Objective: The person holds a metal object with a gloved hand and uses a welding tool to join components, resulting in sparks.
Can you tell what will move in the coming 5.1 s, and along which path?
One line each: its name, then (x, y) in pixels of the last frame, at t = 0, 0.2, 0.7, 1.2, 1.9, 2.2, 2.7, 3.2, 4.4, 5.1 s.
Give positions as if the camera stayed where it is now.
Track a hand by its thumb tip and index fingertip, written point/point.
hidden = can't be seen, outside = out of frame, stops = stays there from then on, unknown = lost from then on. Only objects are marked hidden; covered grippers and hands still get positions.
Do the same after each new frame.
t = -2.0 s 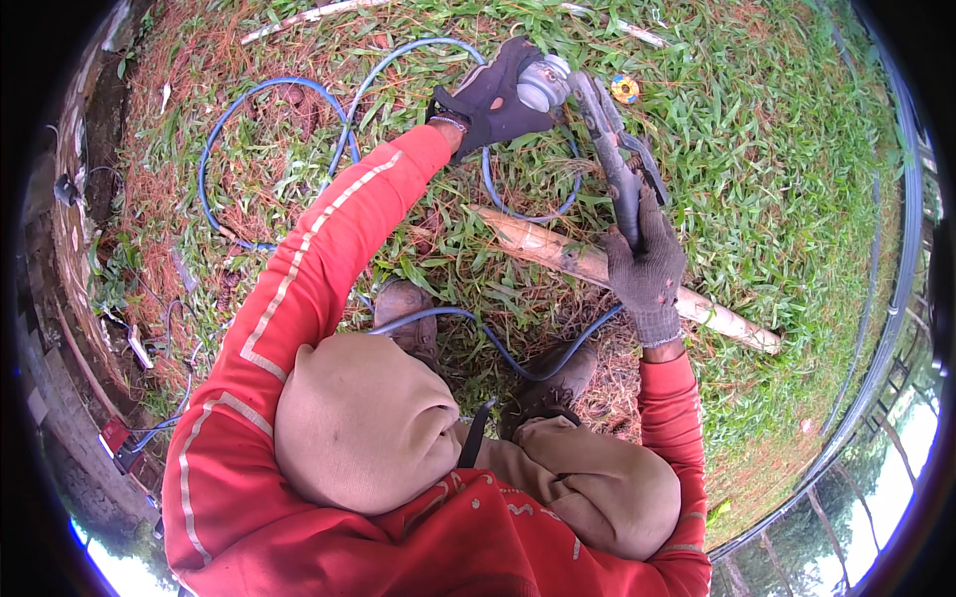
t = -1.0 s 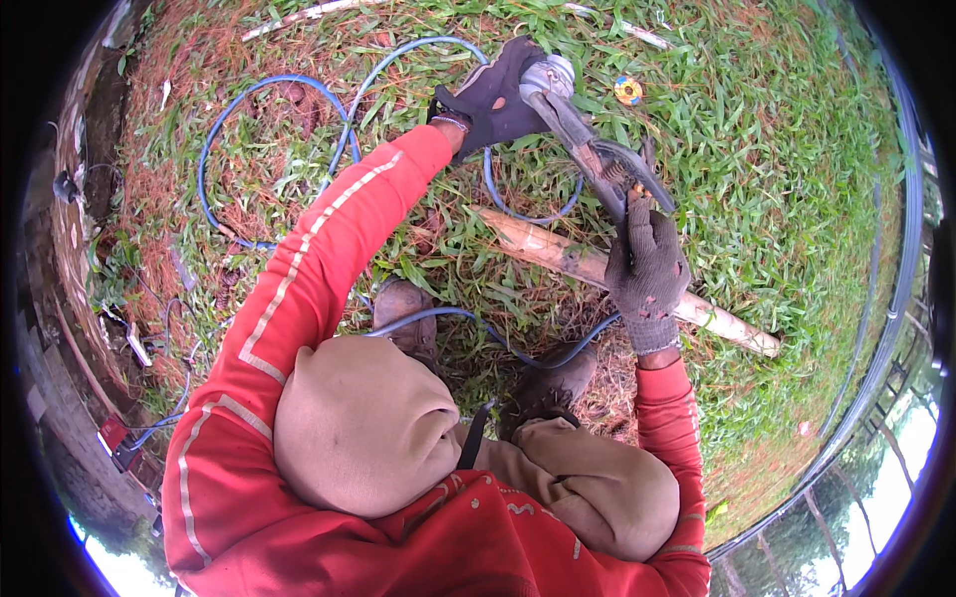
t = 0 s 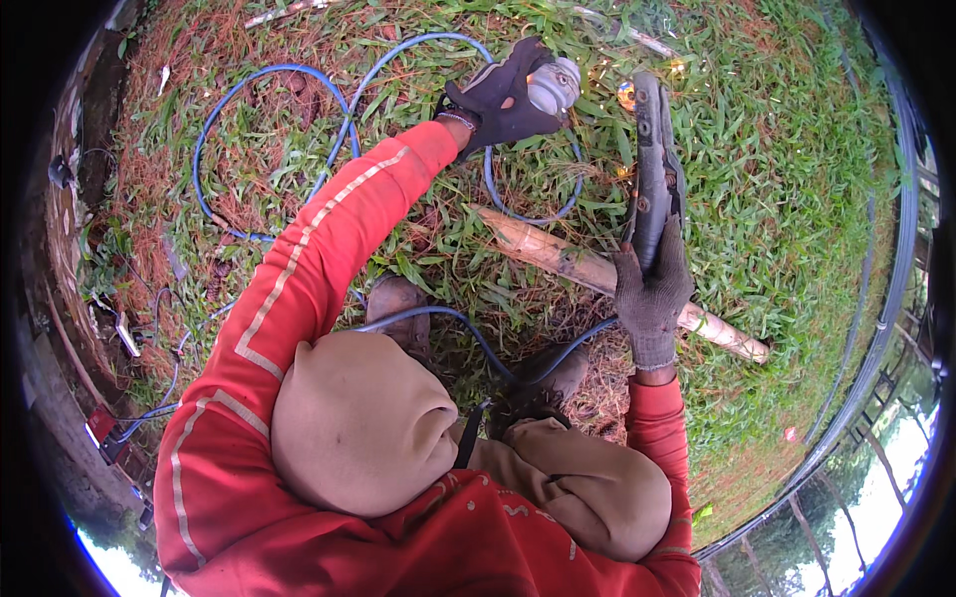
welding electrode holder with blue cable: (653, 170) (639, 170) (623, 168) (621, 170) (627, 170) (625, 170) (624, 173) (637, 173) (622, 172) (711, 233)
left hand: (562, 125)/(542, 45) (561, 126)/(546, 48) (560, 125)/(547, 46) (563, 126)/(545, 48) (559, 127)/(546, 48) (560, 127)/(545, 47) (567, 130)/(545, 54) (562, 122)/(545, 47) (525, 94)/(529, 48) (563, 125)/(550, 56)
right hand: (626, 245)/(666, 210) (624, 247)/(665, 201) (615, 246)/(651, 197) (614, 247)/(650, 198) (614, 248)/(651, 200) (613, 247)/(651, 196) (614, 249)/(651, 198) (621, 245)/(660, 199) (610, 238)/(646, 189) (682, 259)/(699, 257)

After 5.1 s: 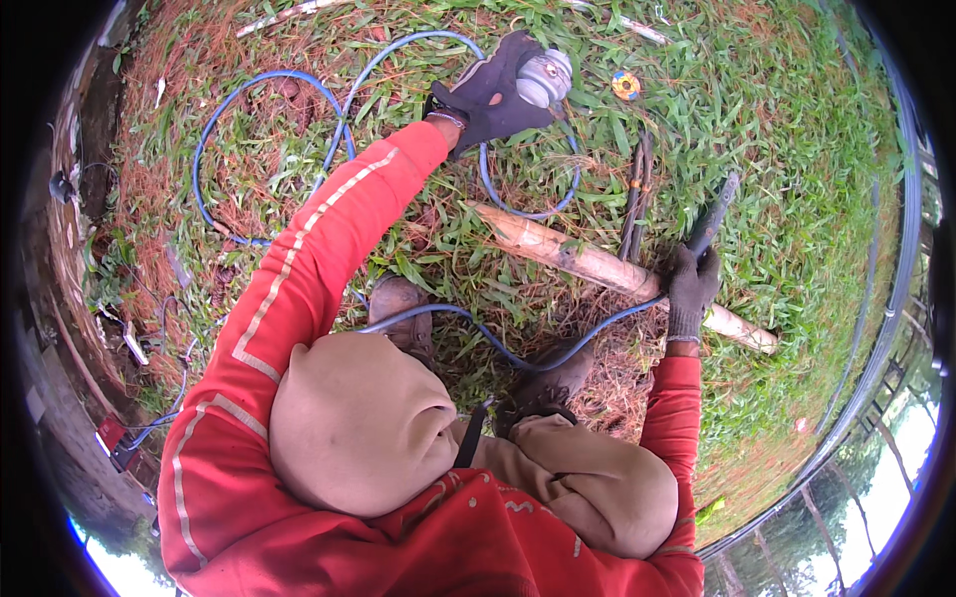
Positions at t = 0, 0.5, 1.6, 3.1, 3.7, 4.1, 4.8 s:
gray metal finial: (544, 79) (541, 78) (526, 87) (534, 87) (528, 90) (544, 87) (532, 74)
pliers with orange and black handles: (636, 194) (639, 181) (576, 111) (595, 120) (583, 124) (605, 128) (636, 158)
left hand: (554, 117)/(538, 48) (547, 117)/(529, 38) (520, 114)/(504, 78) (523, 120)/(494, 77) (524, 121)/(480, 78) (534, 120)/(499, 73) (525, 117)/(500, 88)
right hand: (683, 248)/(701, 246) (618, 232)/(650, 199) (589, 170)/(598, 109) (600, 180)/(610, 131) (602, 181)/(605, 134) (614, 187)/(623, 140) (629, 199)/(651, 173)

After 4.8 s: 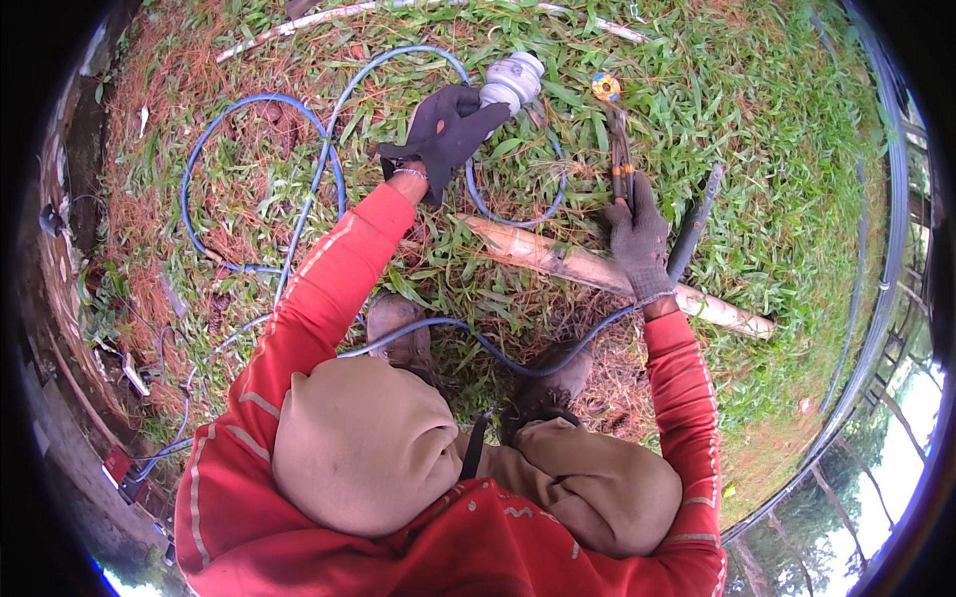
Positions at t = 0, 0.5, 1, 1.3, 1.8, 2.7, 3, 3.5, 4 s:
gray metal finial: (512, 82) (527, 103) (532, 103) (529, 104) (529, 104) (528, 102) (527, 102) (524, 100) (521, 91)
welding electrode holder with blue cable: (698, 221) (699, 215) (676, 192) (619, 178) (611, 179) (608, 173) (606, 171) (602, 168) (605, 163)
pliers with orange and black handles: (620, 158) (623, 179) (623, 179) (623, 179) hidden hidden hidden hidden hidden
left hand: (508, 126)/(481, 99) (508, 132)/(490, 100) (506, 121)/(497, 89) (502, 121)/(494, 93) (502, 120)/(493, 92) (501, 116)/(492, 85) (499, 116)/(490, 85) (501, 114)/(490, 82) (499, 108)/(485, 77)
right hand: (616, 200)/(636, 172) (667, 248)/(681, 243) (658, 263)/(665, 237) (620, 255)/(650, 209) (611, 254)/(642, 210) (612, 248)/(639, 206) (611, 248)/(642, 198) stops

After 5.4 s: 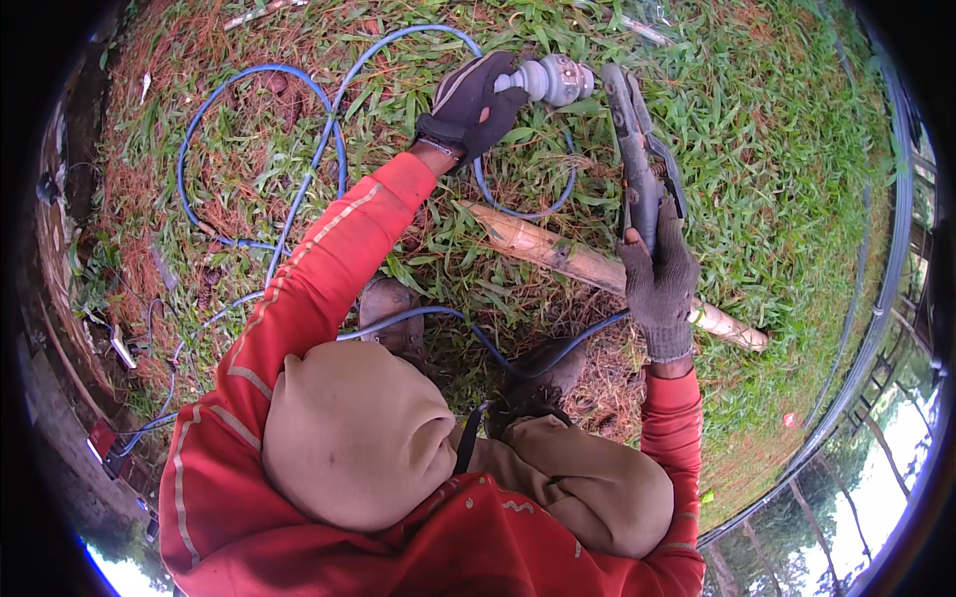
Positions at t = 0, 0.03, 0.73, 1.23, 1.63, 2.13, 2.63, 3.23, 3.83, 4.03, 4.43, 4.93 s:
gray metal finial: (553, 81) (553, 81) (552, 81) (554, 80) (555, 80) (558, 88) (548, 88) (546, 101) (544, 117) (532, 101) (532, 79) (529, 92)
welding electrode holder with blue cable: (638, 160) (638, 160) (630, 163) (635, 163) (635, 165) (641, 172) (638, 175) (636, 179) (652, 189) (652, 191) (659, 194) (696, 212)
left hand: (527, 93)/(516, 64) (527, 93)/(516, 64) (528, 93)/(517, 62) (529, 96)/(519, 65) (526, 95)/(515, 64) (529, 99)/(517, 74) (515, 103)/(504, 63) (506, 110)/(509, 70) (518, 140)/(516, 77) (507, 119)/(502, 73) (502, 98)/(511, 53) (510, 119)/(497, 74)
right hand: (630, 240)/(663, 200) (630, 240)/(663, 200) (622, 241)/(656, 197) (622, 243)/(656, 204) (625, 245)/(660, 207) (634, 249)/(664, 210) (628, 252)/(662, 216) (627, 257)/(663, 218) (637, 260)/(662, 234) (637, 261)/(661, 235) (642, 264)/(673, 231) (669, 254)/(701, 239)

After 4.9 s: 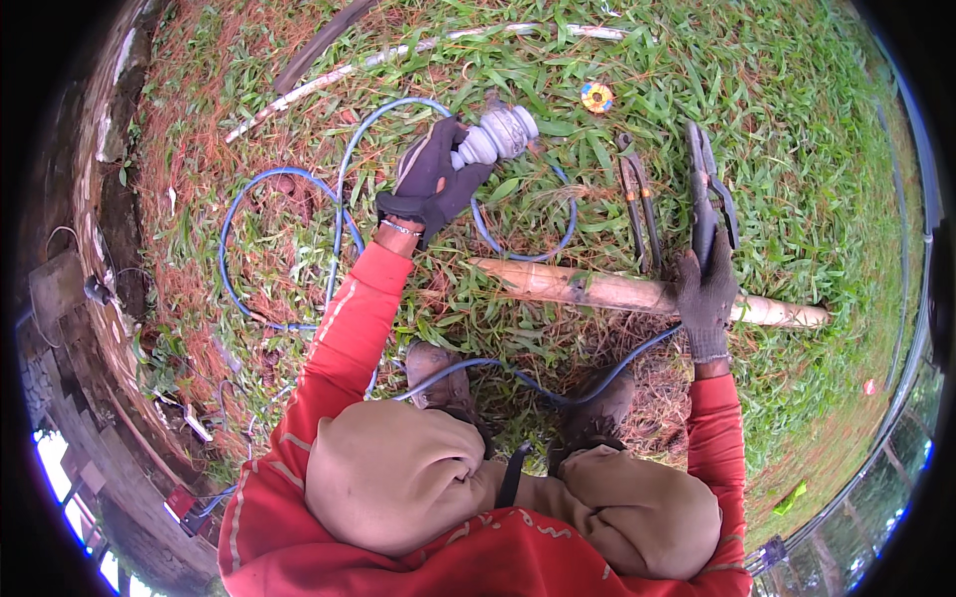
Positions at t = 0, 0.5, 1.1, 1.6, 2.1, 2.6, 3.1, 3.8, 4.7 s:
gray metal finial: (499, 136) (508, 162) (568, 218) (562, 220) (550, 219) (546, 210) (546, 199) (525, 157) (529, 164)
left hand: (488, 168)/(465, 128) (513, 211)/(474, 167) (565, 274)/(525, 200) (551, 273)/(522, 206) (551, 266)/(510, 182) (555, 249)/(540, 202) (548, 238)/(516, 118) (530, 170)/(521, 103) (534, 172)/(525, 99)
right hand: (688, 254)/(718, 227) (613, 233)/(664, 179) (551, 258)/(621, 173) (544, 251)/(605, 178) (560, 328)/(624, 166) (516, 309)/(551, 258) (546, 269)/(549, 254) (529, 206)/(526, 200) (703, 251)/(704, 249)

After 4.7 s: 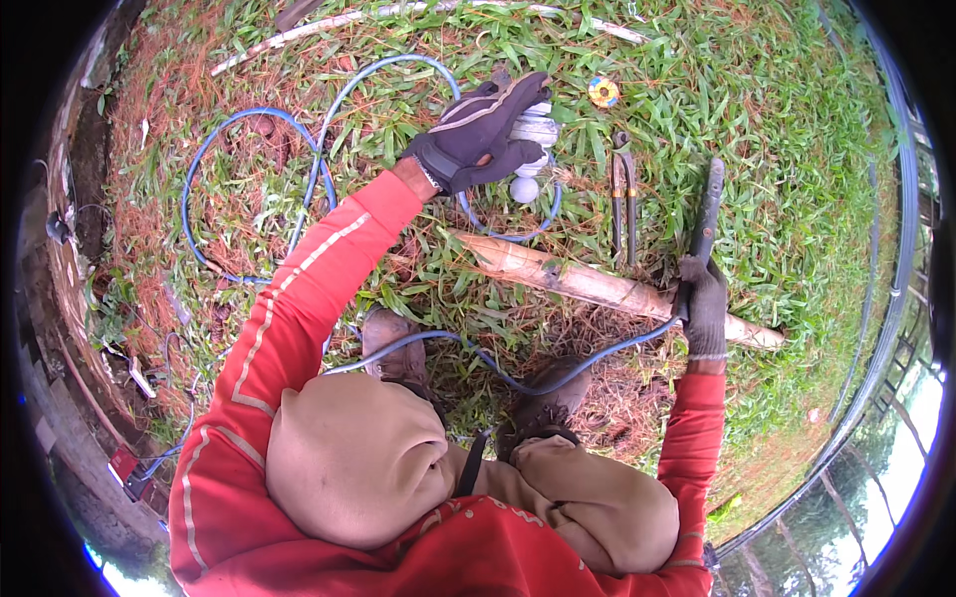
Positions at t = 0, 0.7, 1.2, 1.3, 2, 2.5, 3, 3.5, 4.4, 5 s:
welding electrode holder with blue cable: (707, 224) (615, 221) (600, 219) (601, 219) (606, 216) (605, 214) (598, 214) (599, 214) (604, 206) (596, 213)
right hand: (680, 262)/(681, 261) (609, 306)/(645, 262) (600, 305)/(632, 255) (600, 306)/(632, 255) (602, 307)/(630, 258) (604, 302)/(635, 255) (597, 302)/(628, 254) (598, 298)/(630, 251) (596, 300)/(632, 254) (593, 298)/(625, 257)

